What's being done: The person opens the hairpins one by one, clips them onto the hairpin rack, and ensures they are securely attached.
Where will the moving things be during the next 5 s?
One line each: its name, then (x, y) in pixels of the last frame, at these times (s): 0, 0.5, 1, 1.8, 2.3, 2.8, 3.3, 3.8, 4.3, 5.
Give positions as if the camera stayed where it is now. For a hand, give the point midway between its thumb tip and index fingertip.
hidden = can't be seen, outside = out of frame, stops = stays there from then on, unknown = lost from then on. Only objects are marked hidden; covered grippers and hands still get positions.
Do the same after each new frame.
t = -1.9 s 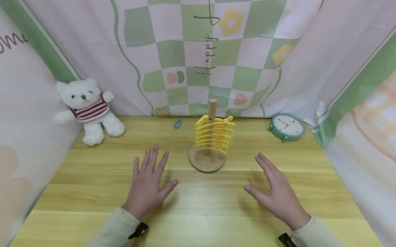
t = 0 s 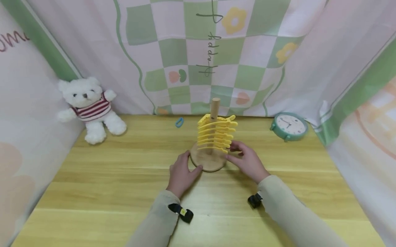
yellow hair clip: (216, 148) (216, 148) (215, 147) (218, 148) (221, 148) (225, 149) (230, 151) (234, 154) (239, 157) (251, 167)
right hand: (235, 149) (231, 150) (231, 152) (236, 151) (239, 153) (244, 154) (248, 158) (253, 160) (259, 163) (271, 173)

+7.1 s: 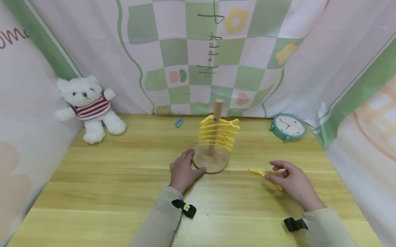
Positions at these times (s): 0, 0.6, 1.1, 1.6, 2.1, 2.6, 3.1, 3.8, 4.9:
yellow hair clip: (218, 144) (218, 144) (218, 144) (218, 144) (219, 144) (219, 144) (223, 145) (232, 147) (254, 153)
right hand: (275, 168) (259, 157) (247, 154) (238, 149) (234, 149) (237, 149) (242, 150) (251, 154) (273, 158)

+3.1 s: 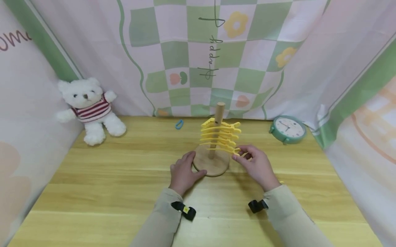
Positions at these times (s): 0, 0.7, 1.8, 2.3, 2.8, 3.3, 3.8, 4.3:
yellow hair clip: (223, 147) (233, 149) (254, 155) (260, 159) (263, 162) (266, 166) (268, 168) (266, 170)
right hand: (242, 152) (251, 155) (274, 160) (279, 163) (282, 165) (285, 169) stops

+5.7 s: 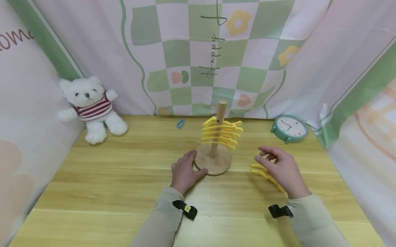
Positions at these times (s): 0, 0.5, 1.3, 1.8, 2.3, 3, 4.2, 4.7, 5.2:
yellow hair clip: (225, 123) (225, 123) (225, 123) (226, 122) (231, 124) (242, 128) (261, 140) (265, 148) (268, 154)
right hand: (265, 152) (256, 143) (243, 126) (243, 129) (250, 132) (263, 135) (283, 148) (286, 153) (289, 158)

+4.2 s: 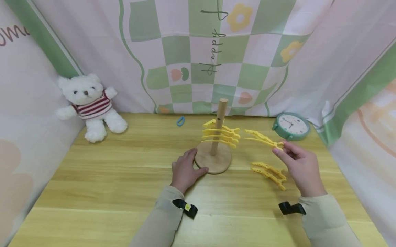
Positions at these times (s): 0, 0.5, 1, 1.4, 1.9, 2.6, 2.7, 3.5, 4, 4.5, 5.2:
yellow hair clip: (263, 139) (267, 147) (269, 154) (269, 158) (266, 160) (259, 162) stops
right hand: (285, 147) (288, 152) (290, 157) (291, 159) (288, 160) (290, 155) (289, 153) (272, 148) (261, 144) (250, 139) (241, 132)

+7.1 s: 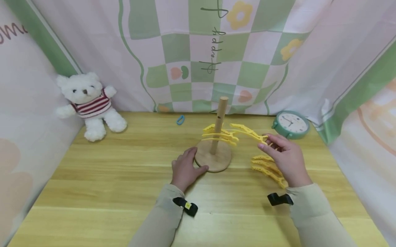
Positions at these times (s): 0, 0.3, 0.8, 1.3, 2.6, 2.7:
yellow hair clip: (248, 132) (252, 135) (260, 139) (266, 144) (268, 149) (268, 150)
right hand: (268, 140) (272, 142) (280, 146) (286, 149) (285, 146) (285, 146)

